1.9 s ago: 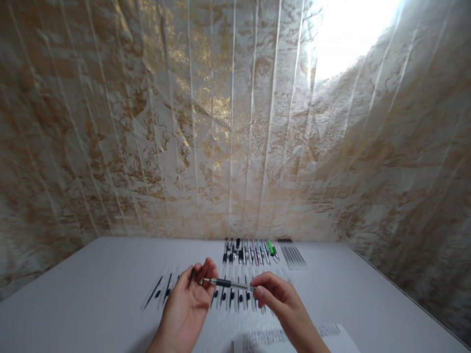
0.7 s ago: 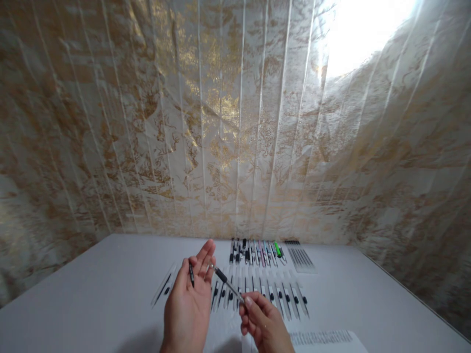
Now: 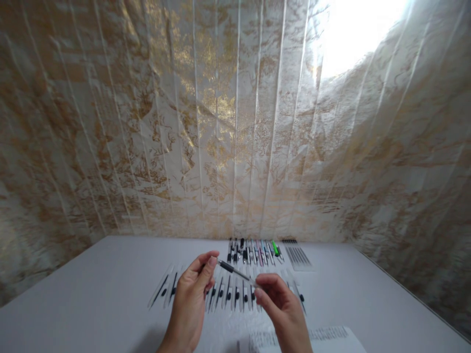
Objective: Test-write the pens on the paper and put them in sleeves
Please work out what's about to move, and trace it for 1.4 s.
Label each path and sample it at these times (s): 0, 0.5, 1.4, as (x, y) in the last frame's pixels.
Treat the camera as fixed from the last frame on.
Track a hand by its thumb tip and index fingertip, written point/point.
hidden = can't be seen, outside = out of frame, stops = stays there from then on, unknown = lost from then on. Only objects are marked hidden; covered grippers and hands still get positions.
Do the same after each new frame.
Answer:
clear pen with black grip: (235, 272) (240, 270) (247, 275)
left hand: (218, 258)/(217, 253) (221, 262)/(220, 256) (225, 268)/(224, 264)
right hand: (256, 288)/(257, 285) (266, 277)/(261, 283) (271, 275)/(272, 290)

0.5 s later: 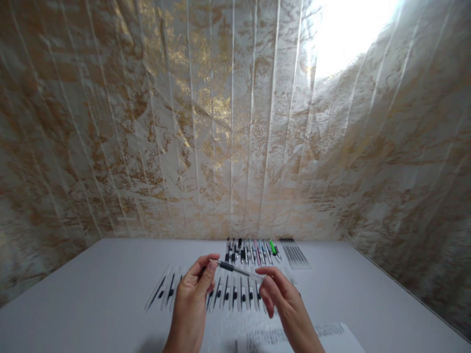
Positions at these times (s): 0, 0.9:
right hand: (263, 276)/(258, 283) (267, 275)/(269, 289)

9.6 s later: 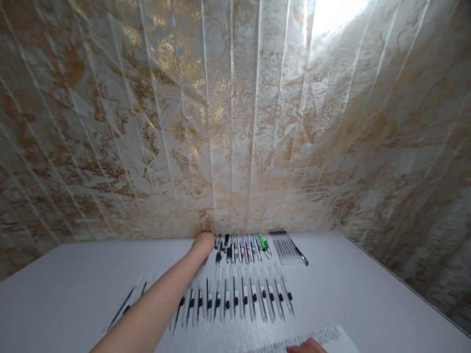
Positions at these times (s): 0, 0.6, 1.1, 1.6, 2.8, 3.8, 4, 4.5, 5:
clear pen with black grip: (216, 244) (216, 244) (217, 241) (214, 351) (265, 323) outside (279, 320) (282, 322) (276, 327)

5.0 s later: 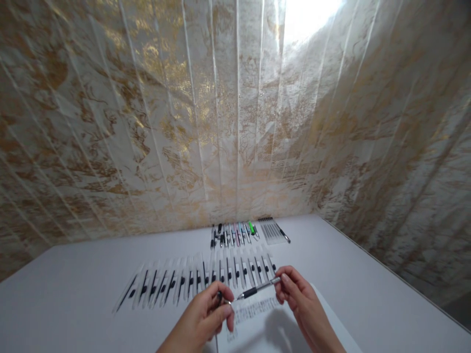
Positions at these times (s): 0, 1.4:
clear pen with black grip: (261, 287) (247, 289)
left hand: (236, 304)/(229, 305) (229, 289)/(224, 292)
right hand: (282, 272)/(276, 278) (267, 290)/(265, 286)

